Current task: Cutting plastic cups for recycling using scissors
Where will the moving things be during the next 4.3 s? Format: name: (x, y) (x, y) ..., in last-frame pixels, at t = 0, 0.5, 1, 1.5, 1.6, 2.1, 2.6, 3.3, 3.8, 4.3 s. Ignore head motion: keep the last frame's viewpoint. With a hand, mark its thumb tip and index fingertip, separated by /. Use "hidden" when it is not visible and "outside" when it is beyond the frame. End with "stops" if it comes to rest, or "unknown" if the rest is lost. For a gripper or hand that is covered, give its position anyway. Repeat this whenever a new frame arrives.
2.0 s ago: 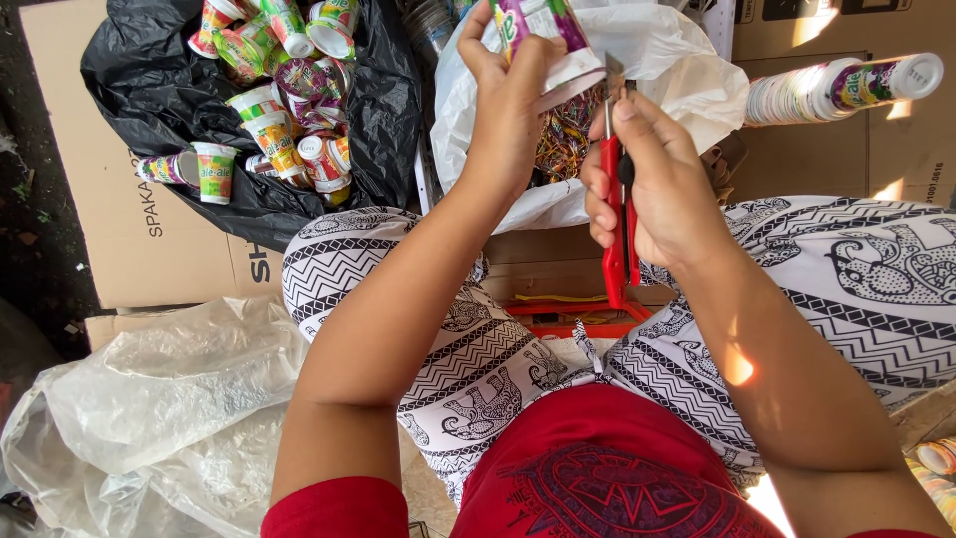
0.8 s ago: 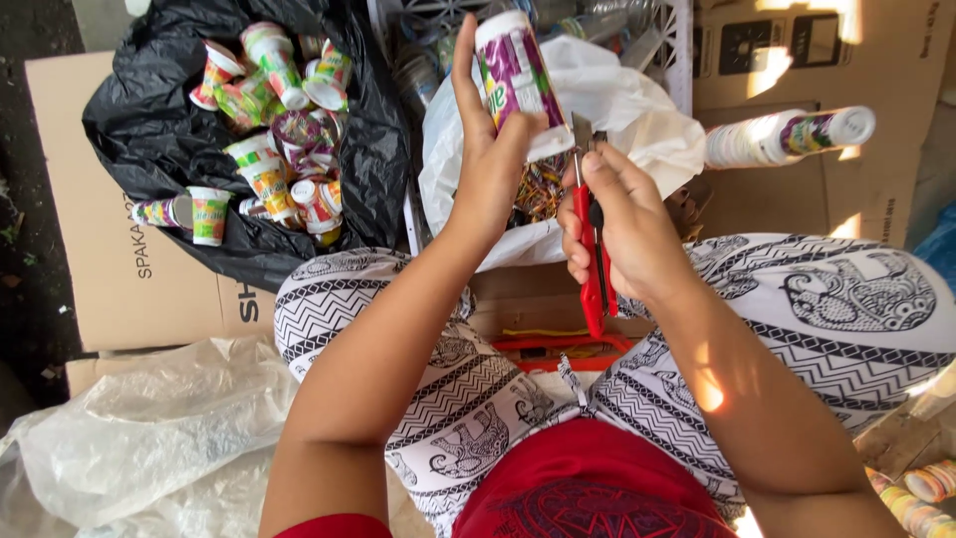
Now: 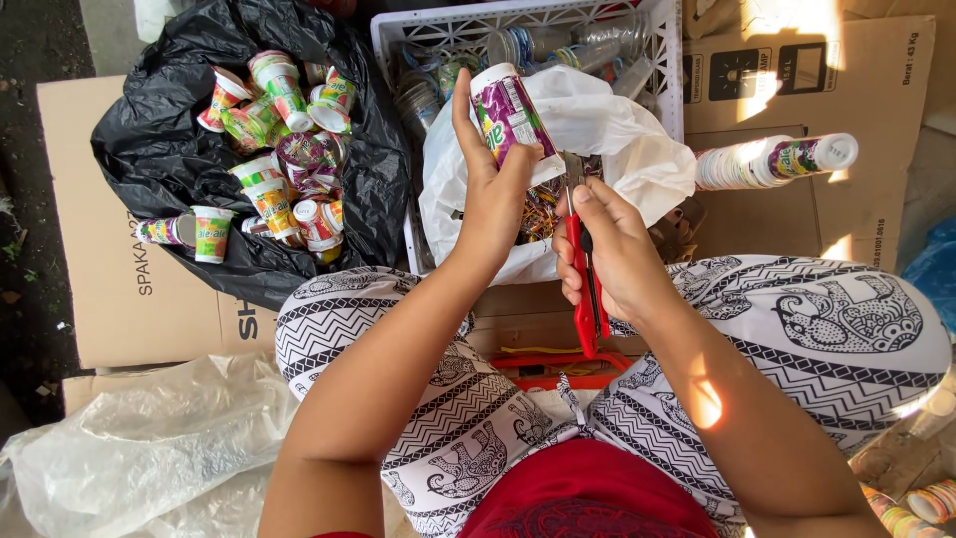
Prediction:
purple and white plastic cup: (512, 124) (518, 120) (521, 120) (458, 95) (446, 96) (480, 122) (563, 116) (581, 81) (579, 88) (588, 106)
red utility knife: (584, 257) (586, 247) (585, 248) (603, 228) (605, 222) (604, 215) (637, 216) (646, 238) (655, 240) (653, 250)
left hand: (525, 156)/(462, 74) (538, 152)/(464, 74) (548, 156)/(464, 68) (478, 117)/(394, 62) (464, 114)/(384, 61) (466, 126)/(421, 79) (549, 120)/(536, 89) (573, 121)/(550, 33) (598, 146)/(535, 32) (589, 172)/(548, 50)
right hand: (580, 189)/(564, 211) (593, 181)/(566, 203) (589, 182)/(574, 215) (557, 209)/(570, 195) (564, 211)/(578, 202) (570, 199)/(567, 176) (608, 183)/(614, 177) (642, 182)/(624, 175) (670, 178)/(640, 187) (664, 192)/(625, 205)

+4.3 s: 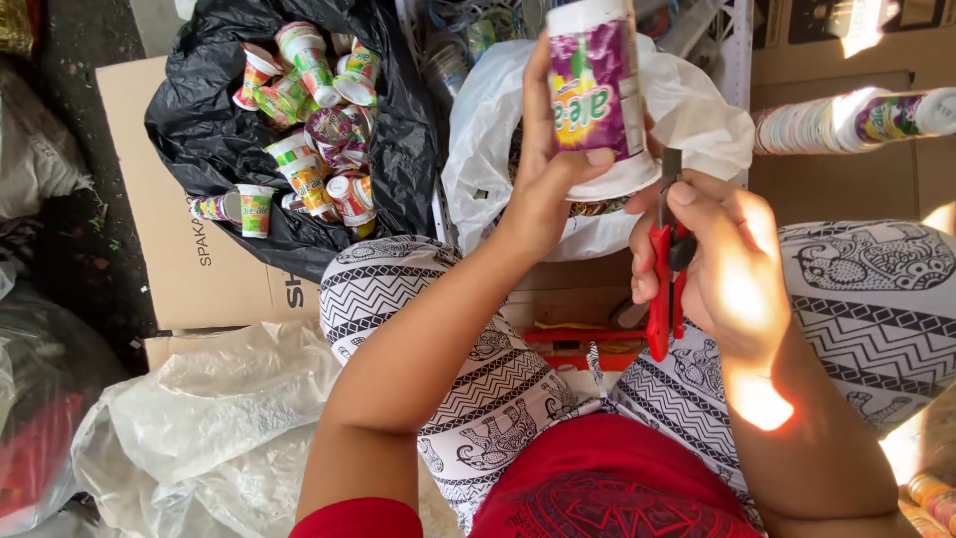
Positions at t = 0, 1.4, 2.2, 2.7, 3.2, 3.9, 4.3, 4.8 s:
purple and white plastic cup: (600, 96) (545, 110) (517, 119) (521, 121) (521, 120) (520, 111) (529, 122) (532, 133)
red utility knife: (666, 254) (604, 237) (566, 247) (579, 236) (575, 229) (571, 232) (601, 209) (608, 215)
left hand: (600, 168)/(557, 33) (553, 164)/(493, 55) (538, 161)/(462, 79) (532, 158)/(470, 74) (536, 154)/(467, 76) (530, 126)/(484, 69) (541, 147)/(473, 73) (547, 167)/(469, 80)
right hand: (680, 192)/(637, 204) (605, 183)/(583, 195) (565, 192)/(547, 208) (581, 180)/(562, 194) (575, 174)/(560, 192) (572, 174)/(555, 190) (590, 173)/(586, 164) (599, 183)/(595, 181)

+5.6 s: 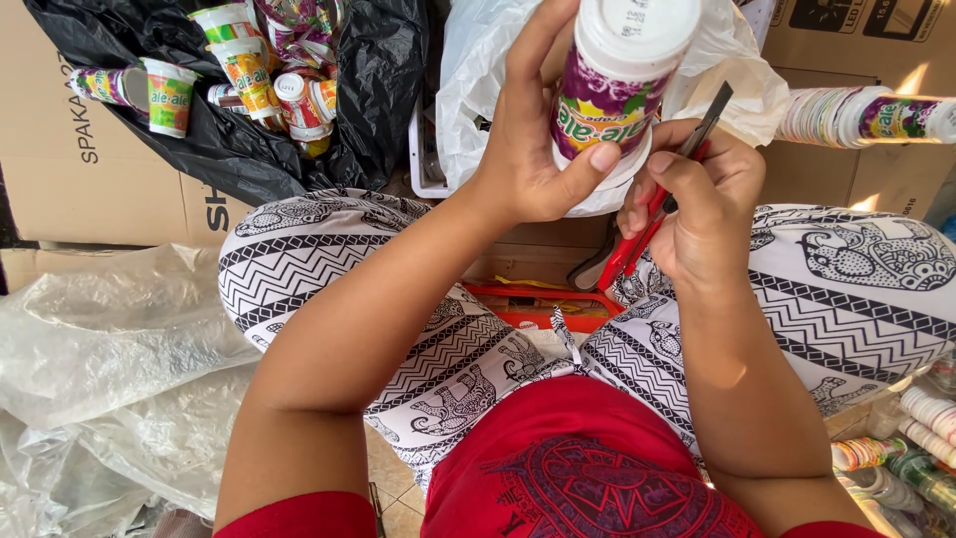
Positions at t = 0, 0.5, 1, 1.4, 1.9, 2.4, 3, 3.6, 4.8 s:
purple and white plastic cup: (615, 87) (629, 87) (627, 91) (613, 59) (591, 71) (589, 32) (592, 81) (554, 144) (577, 174)
red utility knife: (666, 185) (662, 186) (657, 190) (659, 186) (674, 173) (683, 154) (672, 174) (662, 206) (685, 218)
left hand: (620, 148)/(569, 4) (632, 150)/(602, 14) (628, 148)/(585, 16) (616, 105)/outside (558, 45)/(605, 57) (606, 67)/(600, 23) (656, 171)/outside (597, 196)/(460, 66) (614, 233)/(477, 95)
right hand: (662, 159)/(649, 141) (661, 155)/(654, 149) (655, 164)/(653, 156) (659, 158)/(651, 148) (663, 121)/(657, 113) (728, 123)/(700, 75) (736, 124)/(657, 119) (639, 218)/(657, 140) (664, 240)/(679, 150)

